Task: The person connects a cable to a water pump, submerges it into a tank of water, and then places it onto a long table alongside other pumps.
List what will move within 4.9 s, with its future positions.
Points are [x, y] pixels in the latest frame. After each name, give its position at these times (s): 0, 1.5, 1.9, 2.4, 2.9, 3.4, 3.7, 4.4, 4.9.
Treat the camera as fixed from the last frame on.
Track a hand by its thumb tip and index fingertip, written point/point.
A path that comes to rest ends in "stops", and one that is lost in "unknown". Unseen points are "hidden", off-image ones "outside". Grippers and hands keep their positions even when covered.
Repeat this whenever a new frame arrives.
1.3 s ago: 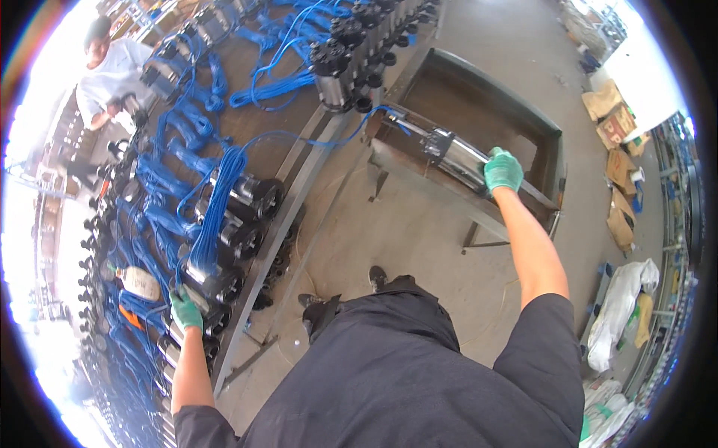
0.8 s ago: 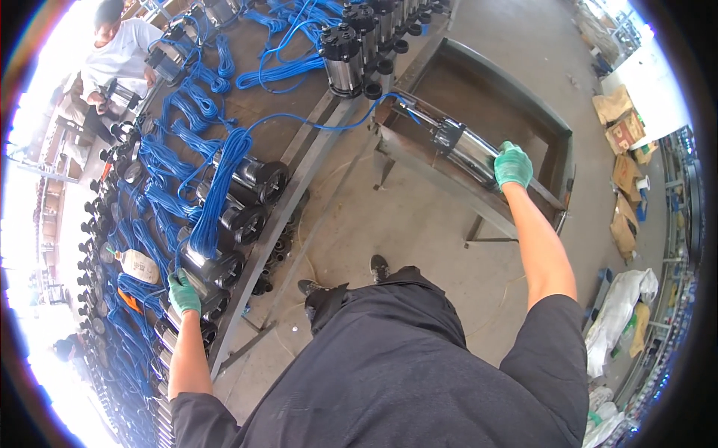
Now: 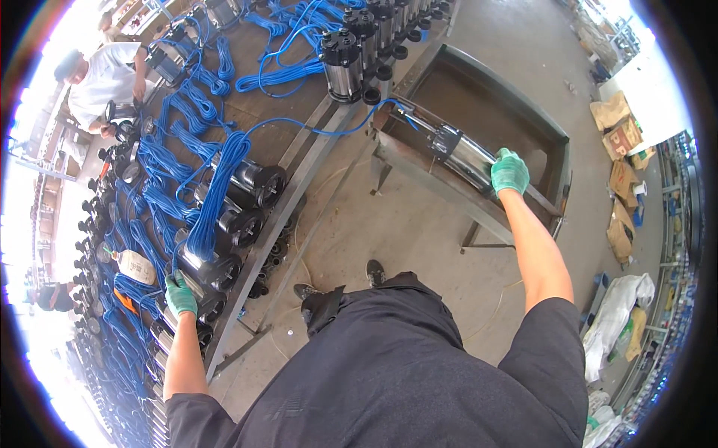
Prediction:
left hand: [176, 270]/[174, 277] [177, 270]/[173, 277] [180, 271]/[182, 277] [181, 269]/[174, 270] [187, 265]/[188, 267] [186, 256]/[188, 258] [191, 259]/[192, 263] [133, 271]/[132, 270] [123, 285]/[130, 281]
right hand: [502, 159]/[500, 156] [502, 158]/[500, 157] [503, 160]/[502, 156] [509, 156]/[508, 152] [510, 154]/[510, 150] [511, 153]/[512, 149] [511, 152]/[512, 149] [512, 151]/[514, 149] [505, 154]/[508, 149]

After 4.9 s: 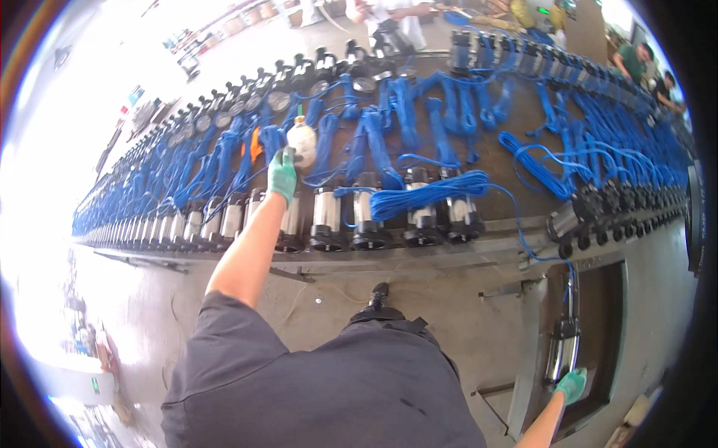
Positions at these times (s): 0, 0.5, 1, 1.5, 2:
left hand: [289, 148]/[296, 152] [495, 294]/[499, 286] [555, 344]/[579, 339] [548, 342]/[572, 338] [543, 368]/[574, 362]
right hand: [579, 371]/[582, 370] [571, 370]/[573, 370] [566, 374]/[569, 374] [564, 375]/[570, 372] [515, 447]/outside

